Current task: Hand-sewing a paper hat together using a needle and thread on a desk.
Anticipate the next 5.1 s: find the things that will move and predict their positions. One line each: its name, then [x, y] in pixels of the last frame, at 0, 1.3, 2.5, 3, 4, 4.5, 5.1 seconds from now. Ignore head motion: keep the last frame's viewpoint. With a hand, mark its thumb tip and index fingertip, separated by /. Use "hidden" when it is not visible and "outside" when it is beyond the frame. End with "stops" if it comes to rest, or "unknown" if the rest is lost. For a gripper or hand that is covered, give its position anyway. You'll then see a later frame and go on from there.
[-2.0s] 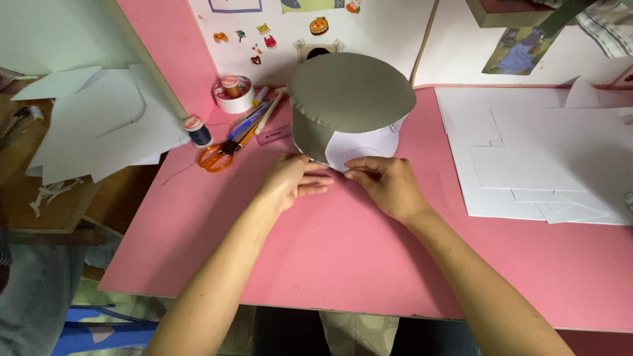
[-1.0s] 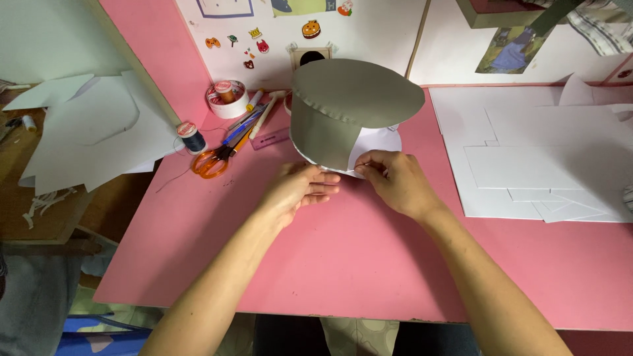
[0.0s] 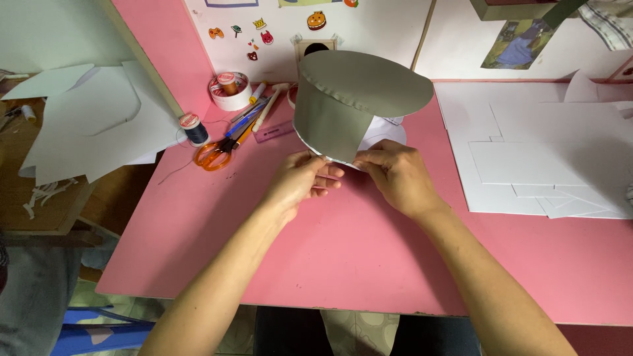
olive green hat with white paper lining: [356, 104] [356, 100] [356, 101] [353, 104] [345, 108] [335, 113] [334, 108]
sewing needle with dark thread: [351, 163] [333, 158] [361, 135] [436, 115] [423, 123] [395, 131] [374, 143]
left hand: [324, 157]/[331, 162] [324, 153]/[331, 160] [324, 154]/[330, 159] [318, 152]/[325, 158] [310, 159]/[310, 161] [277, 139]/[276, 161] [376, 178]/[370, 154]
right hand: [363, 161]/[353, 158] [348, 159]/[347, 159] [375, 141]/[366, 141] [454, 114]/[440, 112] [431, 127]/[425, 131] [411, 136]/[393, 132] [379, 137]/[363, 143]

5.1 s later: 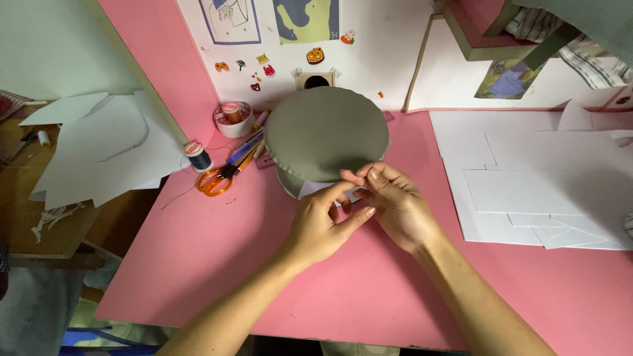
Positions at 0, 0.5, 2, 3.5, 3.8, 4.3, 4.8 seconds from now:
olive green hat with white paper lining: [326, 139] [326, 139] [331, 148] [365, 171] stops
sewing needle with dark thread: [364, 176] [386, 187] [343, 205] [333, 215] [326, 217] [325, 216] [328, 223]
left hand: [367, 210]/[361, 186] [367, 225]/[362, 232] [282, 182]/[278, 186] [324, 193]/[303, 211] [317, 193]/[306, 213] [323, 196]/[304, 215] [320, 191]/[302, 213]
right hand: [369, 171]/[354, 176] [404, 157]/[393, 156] [349, 203]/[343, 201] [341, 214]/[333, 211] [334, 218]/[326, 217] [326, 210]/[328, 207] [320, 229]/[316, 225]

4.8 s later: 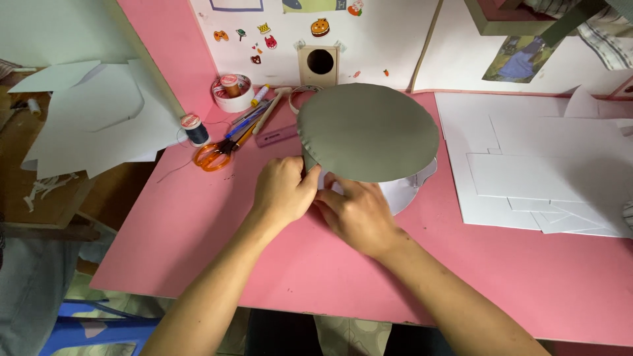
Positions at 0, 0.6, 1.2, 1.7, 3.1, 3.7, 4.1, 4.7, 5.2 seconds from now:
olive green hat with white paper lining: [368, 145] [364, 143] [369, 138] [370, 140] [353, 136] [371, 142] [374, 137] stops
sewing needle with dark thread: [330, 198] [335, 208] hidden hidden [391, 167] [419, 198] [433, 194] [440, 196] [489, 157]
left hand: [323, 165]/[303, 187] [308, 162]/[299, 179] [320, 167]/[306, 184] [323, 171]/[305, 185] [292, 156]/[286, 174] [328, 192]/[298, 195] [336, 190]/[332, 190] [325, 184]/[317, 195] [297, 173]/[306, 168]
right hand: [321, 204]/[317, 200] [351, 200]/[348, 211] [350, 184]/[346, 182] [335, 183]/[328, 181] [407, 164]/[396, 165] [429, 203]/[420, 199] [447, 205]/[437, 194] [469, 215]/[445, 196] [507, 186]/[496, 163]

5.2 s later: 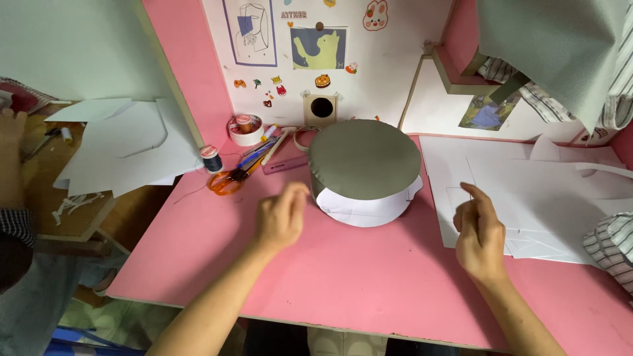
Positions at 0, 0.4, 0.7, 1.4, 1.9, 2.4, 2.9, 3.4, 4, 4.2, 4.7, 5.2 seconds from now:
orange-handled scissors: [235, 176] [235, 174] [235, 173] [237, 196] [359, 263] [454, 233] [433, 207] [411, 260] [364, 244] [363, 242] [358, 247] [348, 247]
yellow pencil: [255, 164] [255, 164] [252, 166] [301, 154] [281, 238] [259, 194] [255, 177] stops
sewing needle with dark thread: [457, 187] [463, 188] hidden hidden hidden hidden hidden hidden [432, 209] stops
left hand: [299, 195]/[307, 191] [241, 160]/[244, 160] [244, 176]/[243, 170] [239, 210]/[228, 206] [364, 282]/[360, 263] [252, 214]/[249, 202] [337, 221]/[346, 215] [339, 217]/[335, 221] [325, 201]/[328, 202] [325, 203]/[328, 202] [323, 200]/[326, 199] [324, 197]/[327, 195]
right hand: [473, 211]/[463, 191] [476, 197]/[473, 189] [463, 209]/[469, 195] [443, 219]/[436, 209] [348, 253]/[335, 242] [469, 214]/[443, 217] [445, 235]/[436, 196] [421, 272]/[412, 258] [371, 263]/[372, 250] [370, 264]/[374, 251] [361, 269]/[367, 259] [351, 269]/[359, 254]

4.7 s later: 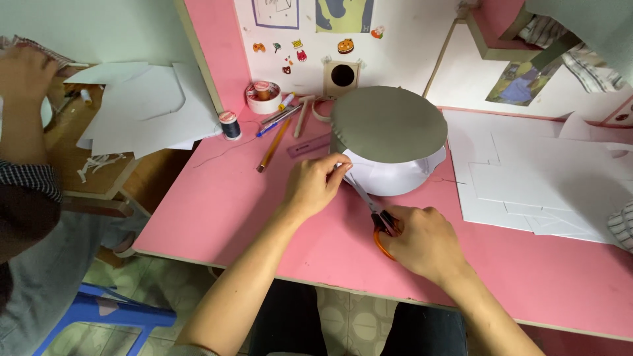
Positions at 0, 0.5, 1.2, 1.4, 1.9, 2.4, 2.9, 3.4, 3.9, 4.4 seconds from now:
orange-handled scissors: [379, 215] [369, 214] [358, 204] [356, 204] [356, 202] [357, 202] [355, 200] [369, 206] [500, 181] [468, 155]
left hand: [345, 167]/[348, 166] [346, 164]/[350, 162] [346, 164]/[349, 163] [346, 166]/[350, 164] [344, 165]/[348, 164] [343, 164]/[347, 164] [345, 165]/[349, 162] [333, 149]/[336, 150] [327, 167]/[330, 176] [337, 185]/[349, 174]
right hand: [381, 236]/[386, 228] [370, 235]/[379, 222] [360, 223]/[369, 222] [360, 222]/[368, 220] [358, 220]/[367, 213] [358, 219]/[367, 214] [356, 217]/[365, 200] [368, 223]/[376, 211] [494, 191]/[499, 184] [458, 179]/[450, 168]

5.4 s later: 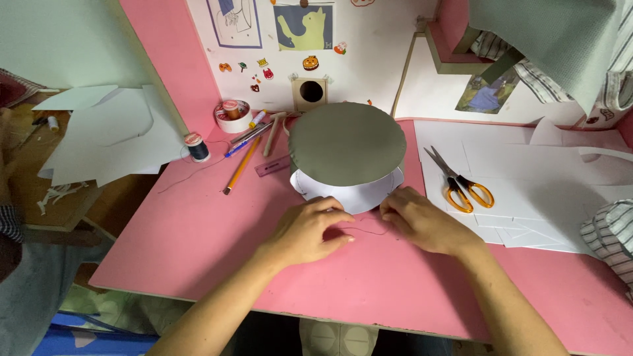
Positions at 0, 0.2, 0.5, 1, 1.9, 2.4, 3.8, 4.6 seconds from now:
sewing needle with dark thread: [382, 221] [391, 220] [391, 212] [384, 197] [447, 146] hidden hidden hidden
left hand: [347, 239]/[348, 225] [343, 235]/[339, 234] [335, 234]/[333, 236] [313, 207]/[314, 216] [234, 125]/[227, 125] [215, 117]/[226, 124] [228, 129]/[240, 126] [240, 96]/[245, 93]
right hand: [383, 218]/[383, 224] [402, 221]/[398, 215] [394, 218]/[401, 217] [393, 207]/[393, 212] [463, 158]/[454, 154] [434, 159]/[430, 154] [433, 162]/[428, 158] [434, 166]/[429, 162]

